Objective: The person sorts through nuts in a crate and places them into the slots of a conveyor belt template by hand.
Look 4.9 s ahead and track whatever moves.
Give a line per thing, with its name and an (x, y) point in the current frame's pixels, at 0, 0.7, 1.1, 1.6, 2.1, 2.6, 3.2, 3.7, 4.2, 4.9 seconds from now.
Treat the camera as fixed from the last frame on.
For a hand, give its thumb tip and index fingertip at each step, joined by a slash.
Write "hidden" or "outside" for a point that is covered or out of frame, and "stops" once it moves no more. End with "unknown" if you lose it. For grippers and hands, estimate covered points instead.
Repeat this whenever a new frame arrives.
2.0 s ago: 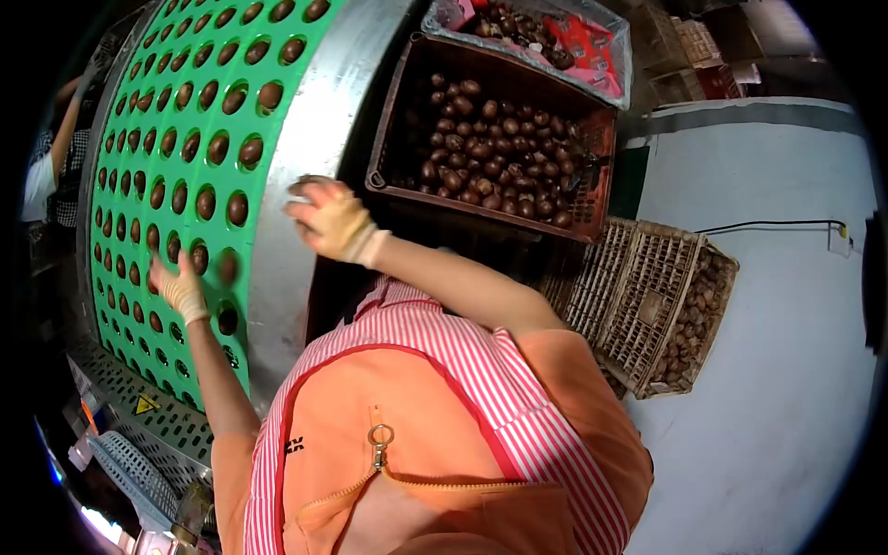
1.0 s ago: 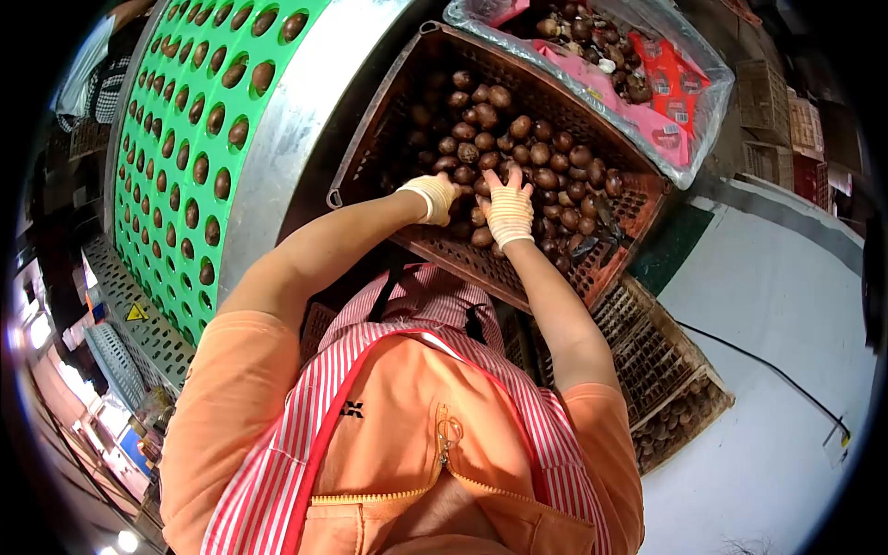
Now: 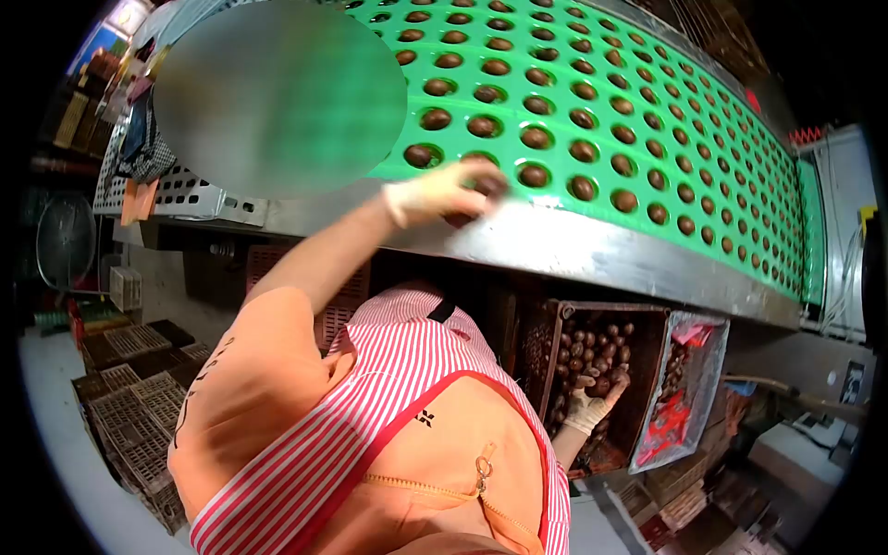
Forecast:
handful of brown nuts: (479, 191) (345, 88) (365, 58) (352, 91) hidden hidden hidden hidden hidden hidden
handful of brown nuts: (601, 384) (374, 102) (390, 73) (392, 133) hidden hidden hidden hidden hidden hidden
left hand: (493, 209)/(507, 187) (345, 83)/(343, 79) (372, 57)/(371, 56) (366, 91)/(365, 85) (411, 96)/(408, 78) (527, 208)/(542, 170) (630, 352)/(643, 341) (604, 357)/(627, 345) (599, 370)/(624, 359) (550, 376)/(576, 365)
right hand: (627, 375)/(619, 361) (360, 96)/(368, 92) (382, 74)/(391, 54) (395, 140)/(385, 114) (494, 251)/(510, 234) (579, 388)/(593, 388) (610, 405)/(610, 410) (616, 405)/(607, 406) (615, 381)/(600, 378) (556, 383)/(555, 380)

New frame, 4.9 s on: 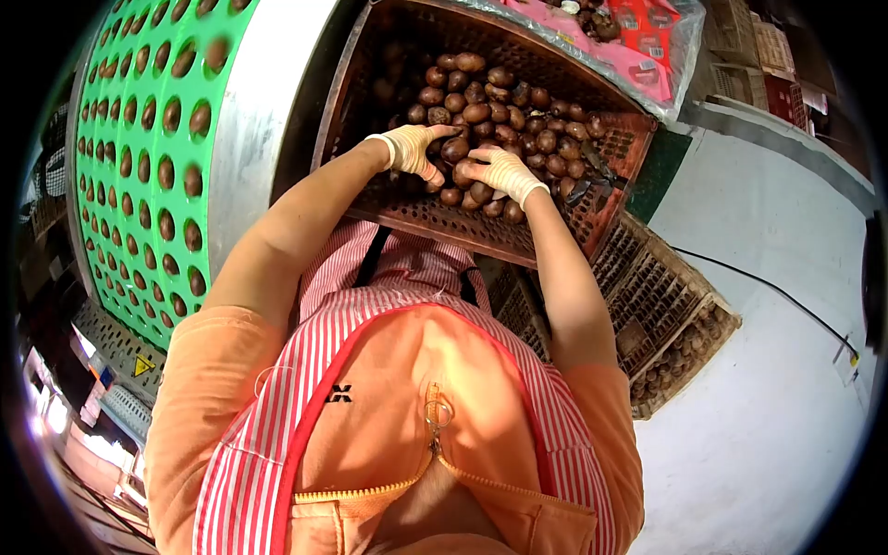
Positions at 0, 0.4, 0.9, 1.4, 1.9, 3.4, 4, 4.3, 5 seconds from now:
handful of brown nuts: hidden hidden (427, 138) (148, 248) (141, 209) (135, 118) hidden hidden hidden
handful of brown nuts: hidden hidden (477, 186) (473, 192) (144, 146) hidden hidden hidden hidden
left hand: (437, 186)/(454, 129) (443, 189)/(441, 150) (434, 176)/(425, 146) (141, 245)/(150, 226) (149, 213)/(135, 206) (142, 120)/(133, 110) (466, 155)/(476, 106) (471, 154)/(482, 122) (506, 197)/(498, 151)
right hand: (458, 174)/(470, 157) (454, 164)/(477, 152) (466, 212)/(478, 183) (463, 197)/(463, 179) (161, 154)/(142, 158) (359, 164)/(357, 145) (533, 165)/(554, 134) (532, 164)/(535, 140) (506, 172)/(508, 144)

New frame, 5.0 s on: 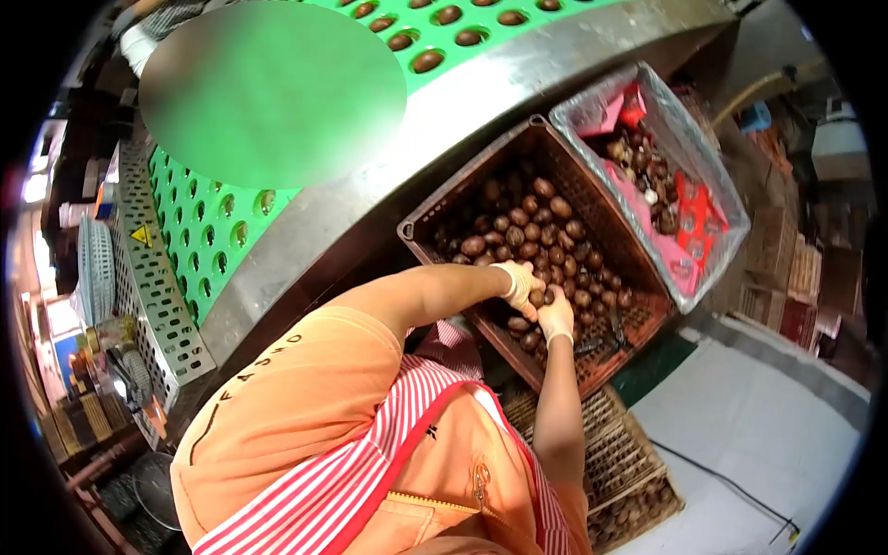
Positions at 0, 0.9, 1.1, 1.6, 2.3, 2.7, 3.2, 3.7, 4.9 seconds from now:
handful of brown nuts: (536, 296) (482, 249) (293, 193) (223, 181) (238, 152) (262, 198) (260, 187) hidden hidden
handful of brown nuts: (551, 297) (564, 307) (465, 223) (286, 131) (374, 67) hidden hidden hidden hidden
left hand: (532, 325)/(542, 288) (480, 273)/(511, 245) (301, 215)/(319, 174) (232, 185)/(226, 163) (244, 156)/(243, 144) (269, 206)/(266, 196) (271, 198)/(269, 185) (480, 294)/(512, 276) (443, 284)/(462, 248)
right hand: (539, 307)/(551, 286) (577, 282)/(576, 270) (461, 198)/(486, 173) (274, 153)/(286, 122) (373, 86)/(369, 63) (314, 134)/(316, 125) (478, 251)/(488, 237) (521, 309)/(541, 299) (577, 269)/(556, 251)

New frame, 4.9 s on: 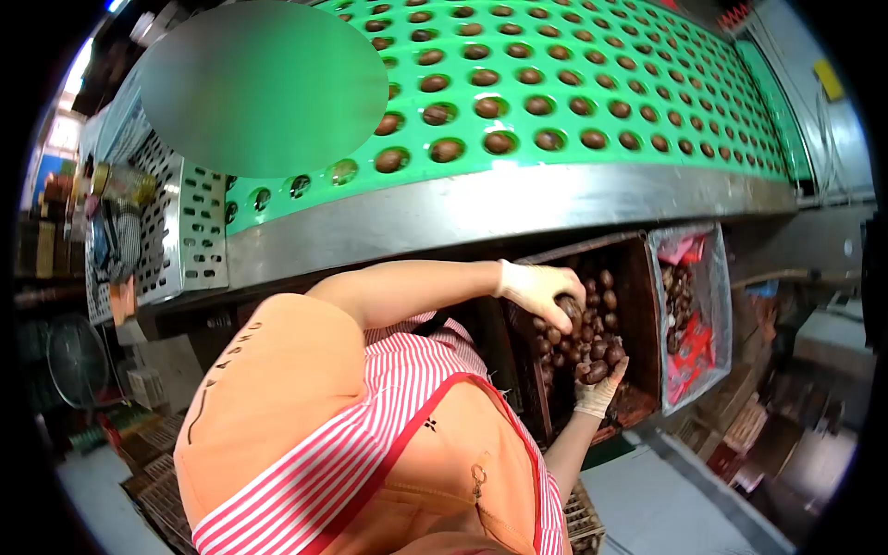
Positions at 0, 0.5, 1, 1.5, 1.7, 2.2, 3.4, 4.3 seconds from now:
handful of brown nuts: (566, 309) (290, 157) (287, 121) (300, 85) (336, 81) (333, 78) hidden hidden
handful of brown nuts: (601, 364) (364, 117) (347, 69) (363, 64) hidden hidden hidden hidden
left hand: (561, 332)/(575, 310) (297, 161)/(291, 148) (290, 118)/(286, 108) (313, 82)/(317, 70) (338, 88)/(345, 76) (341, 94)/(352, 81) (569, 295)/(577, 288) (542, 314)/(556, 304)
right hand: (628, 357)/(614, 337) (348, 138)/(361, 105) (349, 81)/(343, 77) (366, 70)/(349, 53) (394, 64)/(395, 42) (488, 190)/(501, 173) (547, 334)/(560, 326) (544, 359)/(556, 346)

